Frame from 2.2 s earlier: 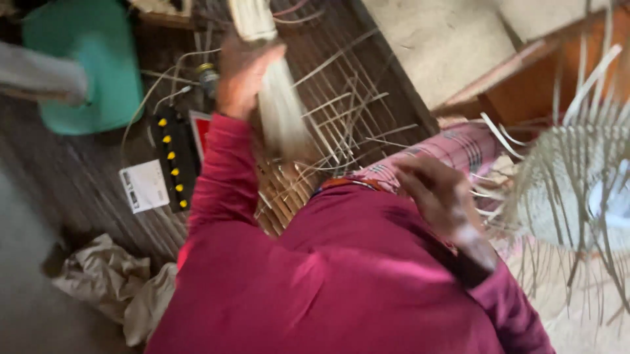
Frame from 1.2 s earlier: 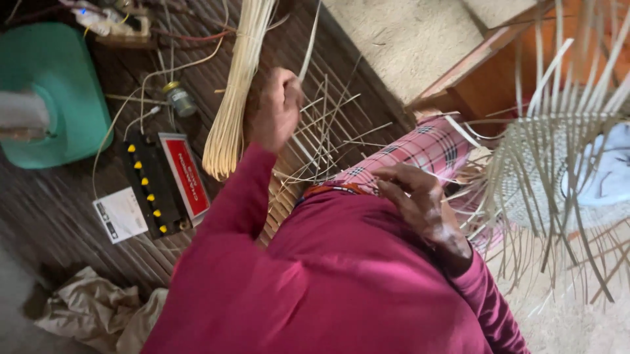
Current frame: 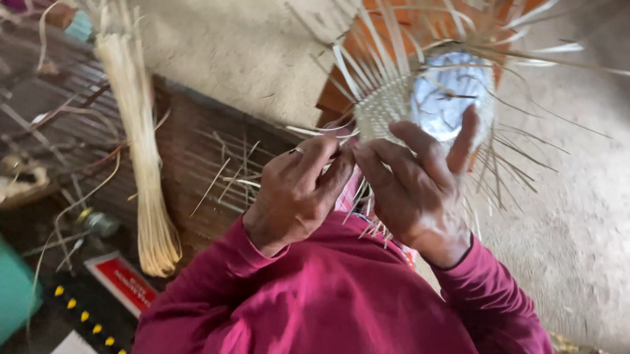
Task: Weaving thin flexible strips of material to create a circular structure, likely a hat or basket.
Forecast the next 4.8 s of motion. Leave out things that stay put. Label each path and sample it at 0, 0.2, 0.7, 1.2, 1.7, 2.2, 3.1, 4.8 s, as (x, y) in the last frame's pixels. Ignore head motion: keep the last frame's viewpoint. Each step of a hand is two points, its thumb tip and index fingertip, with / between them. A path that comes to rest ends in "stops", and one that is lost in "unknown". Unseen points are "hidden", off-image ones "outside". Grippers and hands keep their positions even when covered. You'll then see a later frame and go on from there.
partly woven straw hat on a form: (428, 108) (428, 108) (428, 108) (428, 108) (428, 108) (428, 108) (434, 143) (426, 153)
single thin straw strip: (348, 140) (360, 145) (382, 145) (381, 130) (371, 107) (329, 149) (361, 129) (380, 124)
left hand: (345, 160)/(351, 144) (371, 162)/(375, 153) (330, 165)/(338, 168) (358, 142)/(360, 142) (315, 106)/(318, 105) (296, 119)/(295, 123) (346, 135)/(352, 135) (358, 139)/(350, 146)
right hand: (361, 154)/(354, 146) (382, 151)/(380, 149) (591, 90)/(574, 92) (613, 133)/(615, 92) (468, 108)/(463, 114) (594, 121)/(590, 103) (389, 102)/(375, 117) (420, 94)/(426, 102)

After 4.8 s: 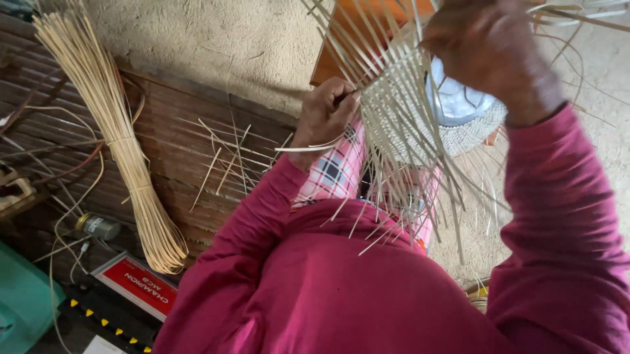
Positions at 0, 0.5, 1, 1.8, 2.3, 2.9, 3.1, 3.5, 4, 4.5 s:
partly woven straw hat on a form: (433, 96) (442, 96) (450, 93) (448, 91) (455, 88) (455, 90) (453, 88) (456, 88) (453, 90) (449, 88)
single thin straw strip: (379, 75) (367, 82) hidden hidden hidden hidden hidden hidden hidden hidden
left hand: (354, 98)/(345, 108) (359, 102)/(356, 107) (348, 99)/(367, 93) (358, 95)/(361, 77) (368, 97)/(372, 89) (371, 84)/(376, 70) (367, 85)/(373, 78) (379, 87)/(382, 69) (380, 83)/(382, 75) (370, 75)/(378, 73)
right hand: (430, 29)/(438, 41) (381, 84)/(385, 77) (367, 73)/(370, 81) (367, 70)/(367, 65) (374, 58)/(371, 65) (375, 74)/(379, 52) (392, 69)/(391, 52) (384, 52)/(385, 48) (379, 53)/(376, 55) (399, 55)/(406, 61)

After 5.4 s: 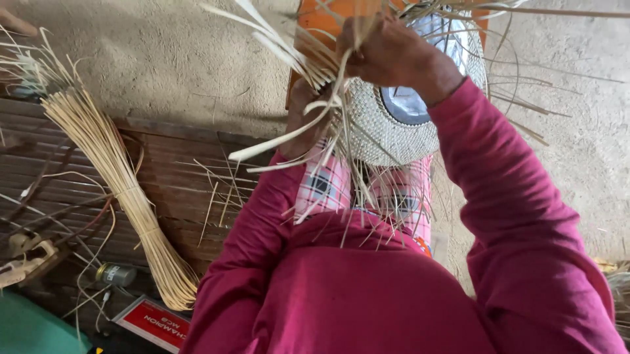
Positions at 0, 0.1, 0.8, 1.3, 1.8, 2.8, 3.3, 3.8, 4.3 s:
left hand: (339, 100)/(329, 80) (343, 94)/(343, 92) (346, 80)/(352, 85) (349, 74)/(355, 66) (349, 76)/(355, 65) (362, 66)/(368, 62) (365, 63)/(358, 62) (368, 64)/(370, 64) (370, 58)/(362, 65)
right hand: (342, 67)/(344, 61) (350, 72)/(355, 74) (363, 66)/(349, 76) (355, 59)/(358, 52) (360, 51)/(357, 42) (358, 37)/(363, 40) (371, 45)/(366, 49) (369, 34)/(372, 37) (376, 47)/(381, 44)

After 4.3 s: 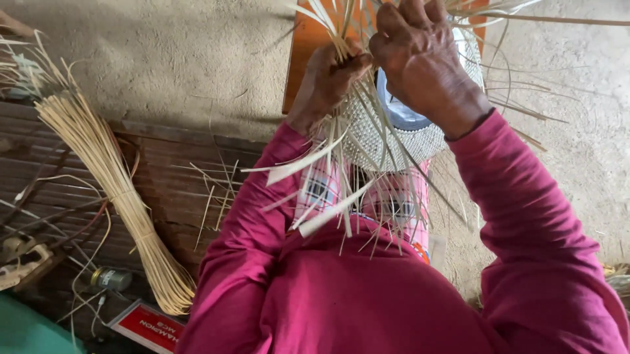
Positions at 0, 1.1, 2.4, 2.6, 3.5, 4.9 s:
left hand: (367, 61)/(359, 69) (366, 51)/(362, 53) (357, 46)/(353, 47) (359, 45)/(360, 47) (358, 55)/(366, 60) (208, 190)/(214, 194)
right hand: (372, 51)/(377, 48) (394, 111)/(389, 102) (468, 182)/(464, 186) (463, 199)/(459, 200) outside unknown

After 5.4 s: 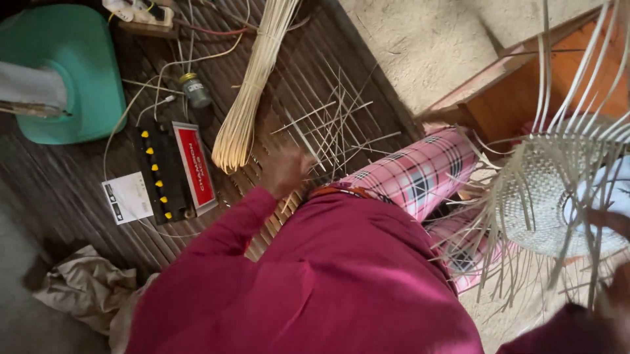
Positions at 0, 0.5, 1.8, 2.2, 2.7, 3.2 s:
tied bundle of pale straw strips: (259, 69) (258, 65) (380, 74) (384, 76) (369, 72) (264, 44)
single thin straw strip: hidden hidden hidden (421, 178) (422, 213) (466, 267)
left hand: (312, 154)/(296, 164) (262, 97)/(251, 85) (355, 31)/(371, 8) (362, 51)/(365, 31) (350, 33)/(361, 25) (275, 85)/(255, 65)
right hand: (574, 294)/(600, 301) (407, 265)/(413, 277) (412, 194)/(418, 186) (416, 187)/(421, 180) (433, 260)/(436, 256) outside/(561, 349)

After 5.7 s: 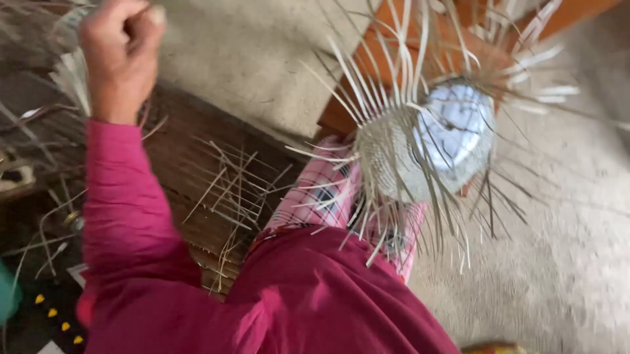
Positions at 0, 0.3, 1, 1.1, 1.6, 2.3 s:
partly woven straw hat on a form: (425, 141) (425, 141) (424, 154) (427, 151) (434, 150) (432, 154)
single thin straw strip: hidden (576, 102) (372, 119) (366, 125) (376, 126) (375, 127)
left hand: (158, 16)/(160, 10) (454, 53)/(442, 84) (349, 116)/(356, 107) (330, 136)/(331, 131) (363, 138)/(361, 147) (362, 138)/(362, 143)

